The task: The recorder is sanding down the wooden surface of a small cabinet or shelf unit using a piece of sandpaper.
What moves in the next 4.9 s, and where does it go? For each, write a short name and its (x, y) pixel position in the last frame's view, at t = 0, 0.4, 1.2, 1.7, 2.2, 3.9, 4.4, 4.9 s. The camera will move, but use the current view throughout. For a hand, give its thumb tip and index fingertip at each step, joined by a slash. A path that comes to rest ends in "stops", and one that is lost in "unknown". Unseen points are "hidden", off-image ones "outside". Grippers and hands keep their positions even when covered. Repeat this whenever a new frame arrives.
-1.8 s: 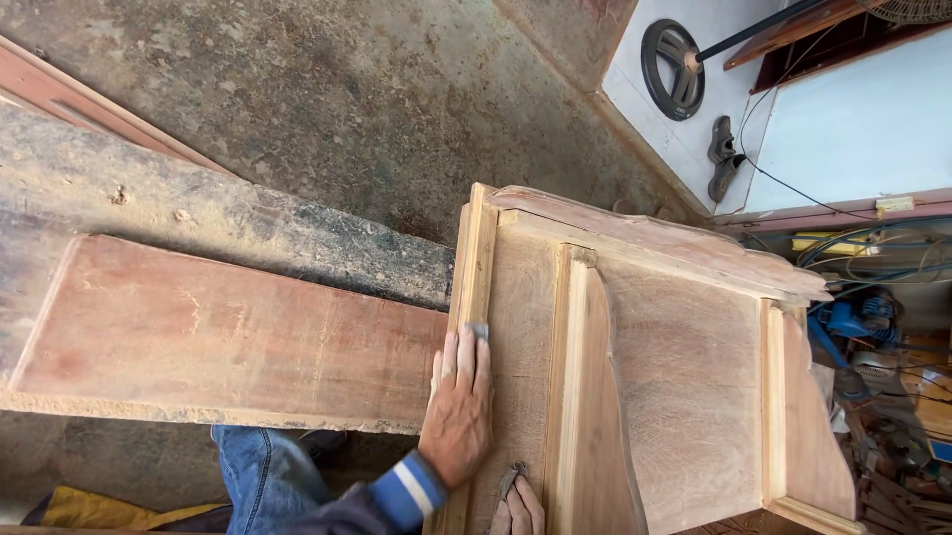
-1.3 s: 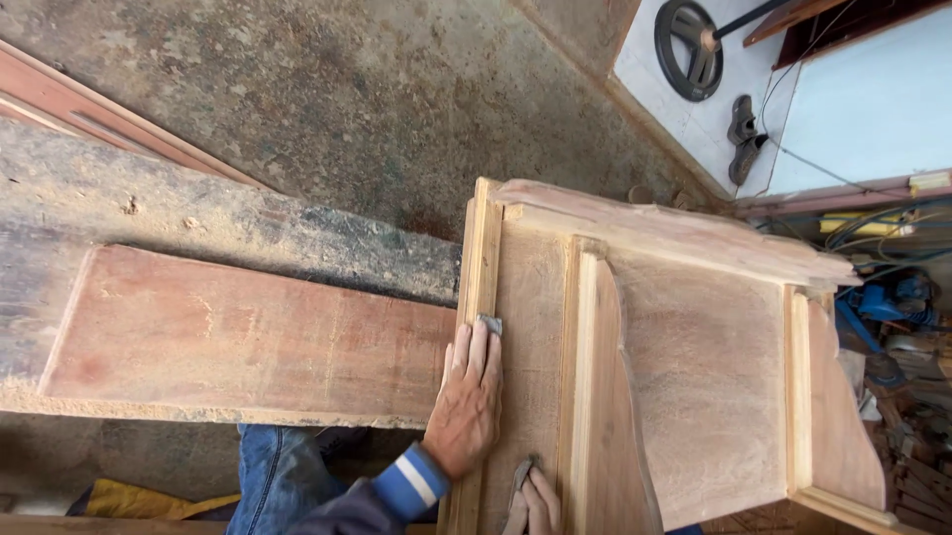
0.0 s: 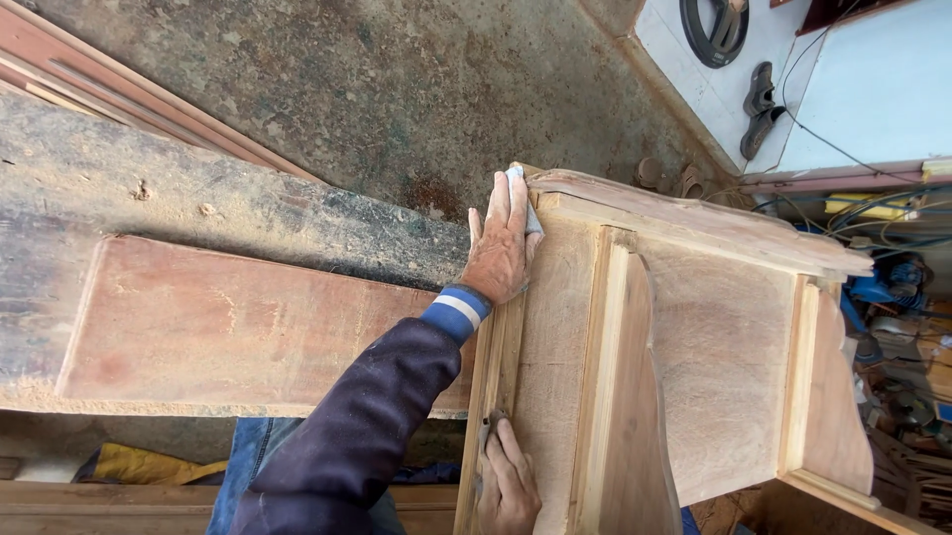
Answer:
light blue-white sandpaper: (528, 205) (525, 206) (531, 213) (514, 513) (557, 308) (615, 293) (615, 334) (630, 470)
folded gray sandpaper: (485, 437) (499, 382) (462, 528) (554, 504) (551, 495) hidden hidden hidden
left hand: (539, 235)/(517, 171) (537, 234)/(514, 173) (537, 238)/(518, 187) (523, 534)/(502, 483) (565, 320)/(544, 273) (629, 342)/(633, 292) (627, 376)/(639, 327) (642, 510)/(646, 459)
right hand: (492, 444)/(490, 422) (500, 412)/(496, 392) outside/(468, 528) (560, 518)/(563, 503) (550, 515)/(556, 499) unknown

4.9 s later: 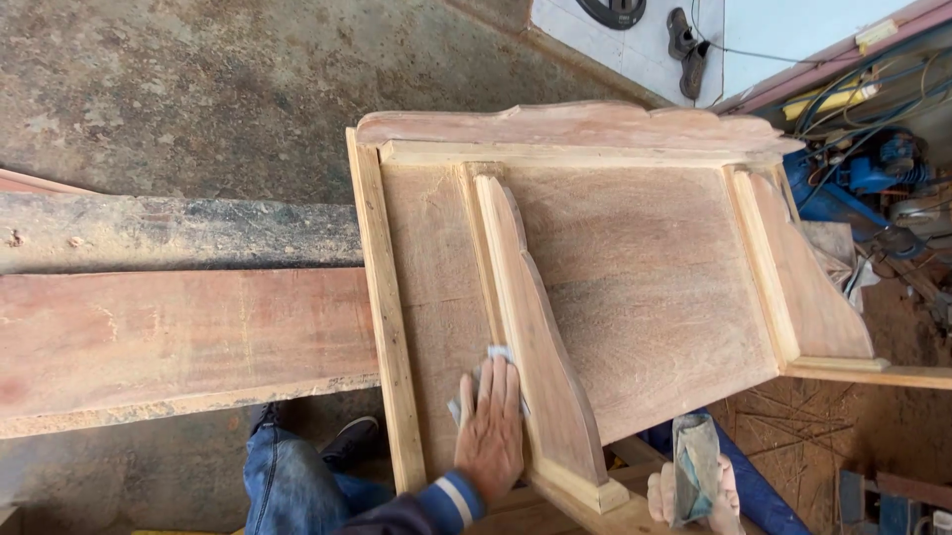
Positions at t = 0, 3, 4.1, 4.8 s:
light blue-white sandpaper: (492, 372) (292, 167) (372, 297) (392, 162)
folded gray sandpaper: hidden (435, 427) (440, 454) (394, 346)
left hand: (514, 408)/(506, 356) (324, 228)/(325, 168) (369, 346)/(383, 342) (401, 215)/(417, 186)

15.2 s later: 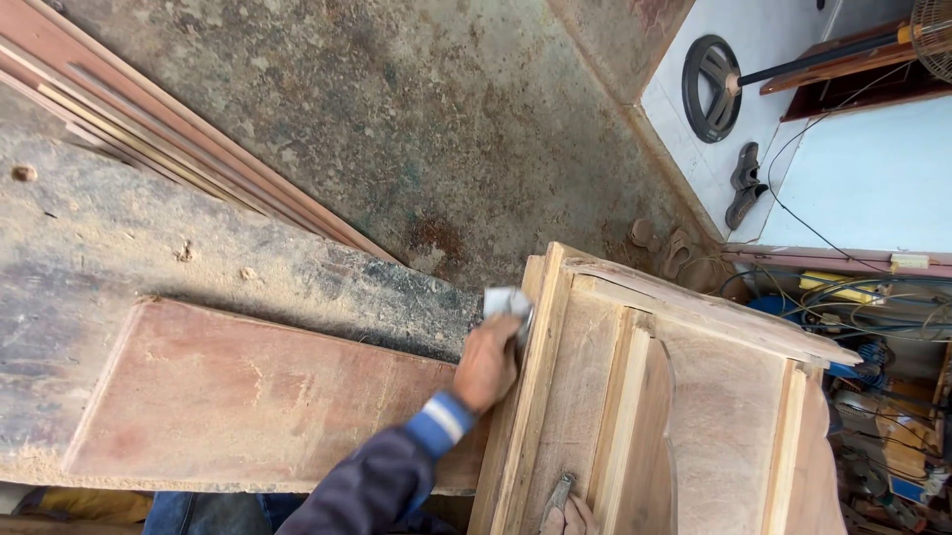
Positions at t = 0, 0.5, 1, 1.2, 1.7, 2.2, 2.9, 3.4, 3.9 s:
light blue-white sandpaper: (507, 306) (512, 305) (500, 324) (470, 428) (475, 380) (472, 367) (443, 476) (446, 466) (474, 442)
folded gray sandpaper: hidden hidden (561, 488) (553, 480) (546, 472) (542, 470) (546, 459) stops
left hand: (508, 335)/(523, 327) (515, 335)/(529, 327) (517, 338)/(524, 331) (485, 453)/(493, 443) (479, 410)/(486, 408) (479, 393)/(486, 390) (464, 491)/(471, 482) (467, 488)/(472, 481) (476, 461)/(482, 464)

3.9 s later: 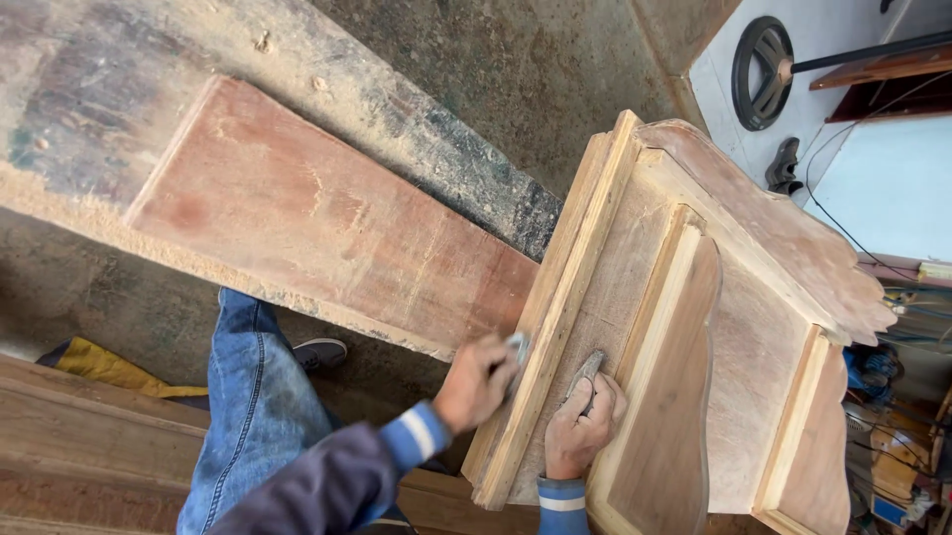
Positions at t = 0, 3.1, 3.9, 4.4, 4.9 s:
light blue-white sandpaper: (515, 349) (556, 243) (386, 406) (89, 289) outside
folded gray sandpaper: (588, 372) (599, 361) (552, 381) hidden hidden
left hand: (514, 367)/(520, 371) (561, 269)/(564, 265) (379, 400)/(375, 397) outside outside
right hand: (584, 382)/(593, 372) (602, 373)/(605, 366) (516, 338)/(529, 334) (226, 290)/(206, 257) (80, 42)/(40, 60)

